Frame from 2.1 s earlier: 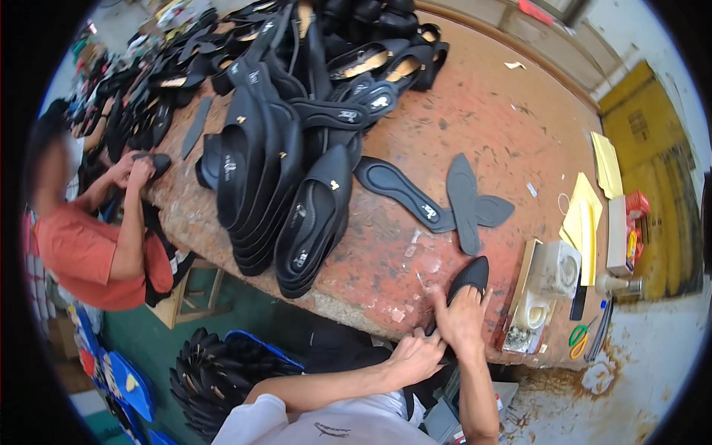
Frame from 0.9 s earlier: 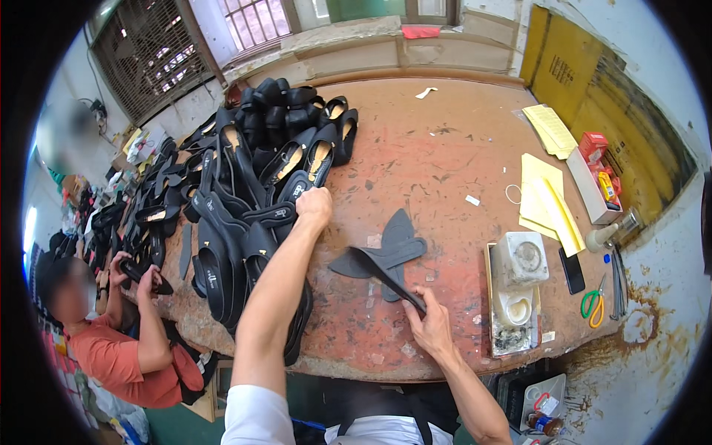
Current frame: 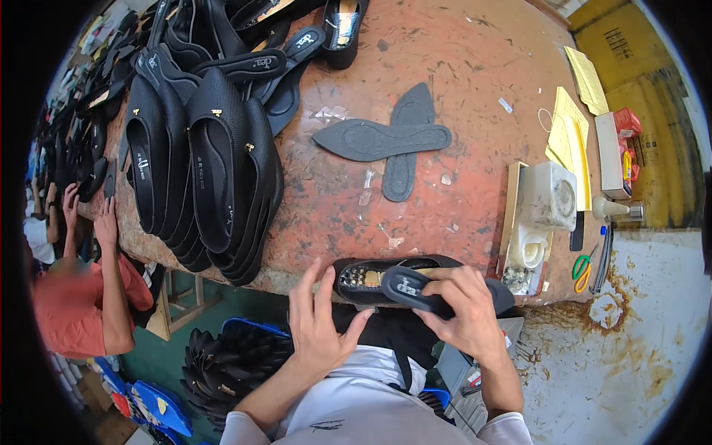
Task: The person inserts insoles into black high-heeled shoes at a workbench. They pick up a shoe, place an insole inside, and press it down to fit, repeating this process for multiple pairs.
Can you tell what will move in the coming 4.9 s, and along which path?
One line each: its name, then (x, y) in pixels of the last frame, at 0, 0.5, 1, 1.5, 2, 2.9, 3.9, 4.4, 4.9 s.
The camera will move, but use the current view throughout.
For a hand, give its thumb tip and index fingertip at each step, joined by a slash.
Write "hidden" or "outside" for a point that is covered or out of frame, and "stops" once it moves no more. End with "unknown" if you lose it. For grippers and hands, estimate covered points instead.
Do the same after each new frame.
black pointed shoe: (421, 280) (403, 275) (406, 275) (402, 277) (423, 238) (425, 228) (207, 154) (191, 160) (191, 160)
black pointed shoe: (345, 24) (345, 24) (345, 24) (345, 24) (345, 24) (345, 24) (345, 24) (327, 13) (401, 269)
black cushioned insole: (428, 289) (389, 283) (394, 281) (396, 281) (418, 275) hidden hidden hidden hidden
gray-backed insole: (380, 139) (380, 139) (380, 139) (380, 139) (380, 139) (380, 139) (383, 126) (482, 288) (473, 326)
left hand: (365, 309)/(338, 271) (366, 316)/(337, 275) (366, 312)/(348, 281) (366, 314)/(348, 284) (402, 318)/(406, 288) (415, 310)/(412, 283) (244, 239)/(224, 236) (342, 70)/(326, 50) (333, 289)/(333, 280)
right hand: (424, 312)/(430, 294) (377, 301)/(373, 287) (377, 300)/(377, 281) (406, 288)/(432, 266) (379, 334)/(410, 283) (368, 254)/(423, 218) (425, 157)/(429, 136) (497, 302)/(511, 282) (459, 345)/(486, 327)

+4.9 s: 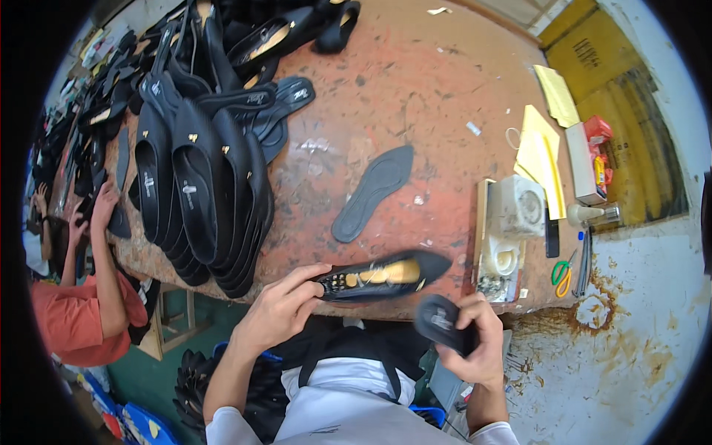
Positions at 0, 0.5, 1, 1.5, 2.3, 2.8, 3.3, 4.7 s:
black pointed shoe: (378, 277) (377, 283) (372, 281) (372, 283) (392, 240) (394, 230) (391, 268) hidden
stack of nested black shoes: (200, 195) (200, 195) (200, 195) (200, 195) (200, 195) (200, 195) (200, 195) (164, 195)
gray-backed insole: (447, 325) (368, 292) (367, 291) (372, 292) (391, 252) hidden hidden hidden
left hand: (320, 299)/(319, 289) (337, 313)/(311, 279) (338, 313)/(326, 291) (339, 316)/(326, 296) (400, 323)/(401, 293) (407, 320)/(399, 297) (410, 336)/(401, 319) (184, 278)/(167, 271)
right hand: (437, 344)/(460, 325) (364, 310)/(362, 297) (356, 304)/(353, 293) (381, 297)/(407, 272) (353, 303)/(388, 253) (351, 271)/(391, 230) (378, 285)/(395, 259) (190, 292)/(207, 243)

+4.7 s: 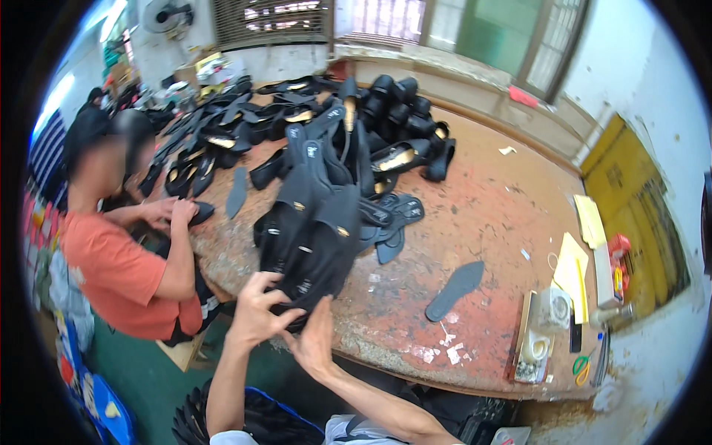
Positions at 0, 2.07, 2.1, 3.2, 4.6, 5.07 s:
black pointed shoe: hidden (488, 263) (485, 264) (452, 350) (467, 336) (469, 332)
stack of nested black shoes: (308, 245) (297, 232) stops
gray-backed insole: (455, 290) (446, 361) (448, 363) (438, 358) (461, 345) (469, 338)
left hand: (298, 314)/(284, 302) (453, 284)/(459, 271) (449, 291)/(453, 278) (416, 381)/(398, 347) (434, 396)/(438, 384) (458, 391)/(459, 369)
right hand: (281, 328)/(320, 296) (446, 366)/(450, 359) (447, 373)/(449, 365) (436, 374)/(436, 366) (457, 350)/(469, 336) (429, 367)/(468, 338)

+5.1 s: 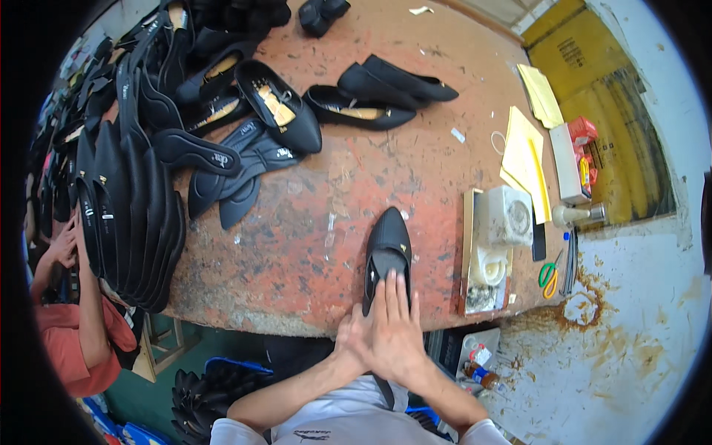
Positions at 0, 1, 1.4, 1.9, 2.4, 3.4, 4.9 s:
black pointed shoe: (388, 261) (318, 282) (198, 251) (204, 257) stops
black pointed shoe: (278, 106) (278, 106) (278, 106) (358, 175) (382, 300) (366, 301) (390, 257)
black cushioned insole: (195, 152) (182, 147) (355, 164) (504, 350) (382, 307) (356, 303) hidden
left hand: (397, 331)/(391, 301) (338, 336)/(325, 304) (253, 307)/(211, 261) (390, 225)/(385, 192) (327, 321)/(297, 288) (333, 331)/(315, 307) (401, 335)/(390, 317)
right hand: (344, 319)/(389, 268) (225, 160)/(232, 137) (414, 241)/(423, 231) (521, 332)/(532, 312) (383, 327)/(384, 311) (375, 314)/(403, 288) (350, 286)/(391, 245)

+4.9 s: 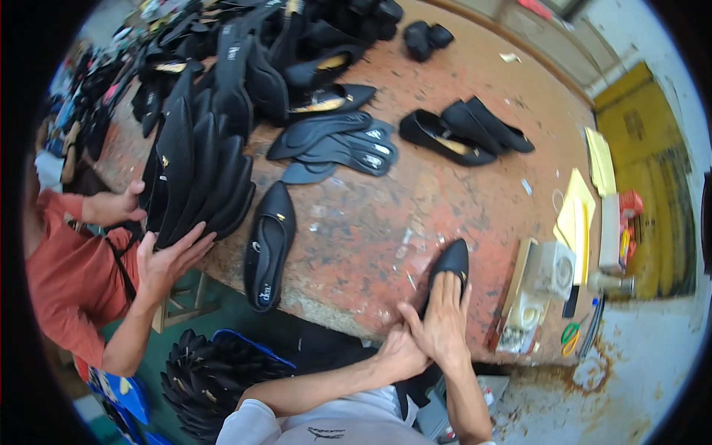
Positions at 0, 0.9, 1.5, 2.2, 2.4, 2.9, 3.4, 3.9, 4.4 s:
black pointed shoe: (445, 284) (268, 223) (255, 223) stops
black pointed shoe: (445, 140) (445, 140) (440, 135) (434, 324) (427, 323) (423, 323) (419, 325) (449, 287) (457, 284)
black cushioned insole: (316, 131) (319, 127) (464, 334) (419, 333) (403, 331) (405, 327) (406, 331) (439, 316) hidden
left hand: (432, 358)/(427, 338) (300, 299)/(276, 281) (405, 128)/(404, 122) (378, 344)/(360, 309) (377, 345)/(361, 311) (376, 345)/(366, 319) (372, 348)/(363, 323) (412, 366)/(416, 350) (428, 361)/(427, 335)
right hand: (405, 301)/(450, 272) (342, 109)/(337, 111) (481, 320)/(463, 300) (427, 354)/(431, 342) (407, 346)/(409, 336) (397, 341)/(398, 332) (414, 339)/(444, 321) (413, 347)/(438, 319) (400, 313)/(450, 285)

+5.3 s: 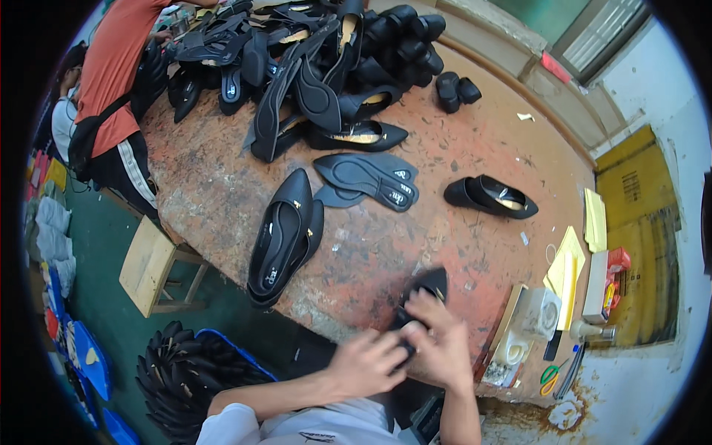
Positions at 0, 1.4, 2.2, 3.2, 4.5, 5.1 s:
black pointed shoe: (421, 306) (278, 213) stops
black pointed shoe: (503, 197) (506, 197) (415, 342) (414, 351) (431, 323) (441, 323)
black cushioned insole: (365, 179) (455, 387) (436, 365) (404, 345) (437, 334) (445, 326)
left hand: (398, 369)/(394, 354) (464, 190)/(466, 176) (374, 356)/(374, 330) (378, 360)/(370, 337) (410, 381)/(419, 358) (425, 382)/(428, 358)
right hand: (412, 320)/(423, 300) (449, 400)/(458, 390) (425, 385)/(442, 373) (399, 355)/(418, 340) (384, 363)/(431, 338) (394, 342)/(444, 320)

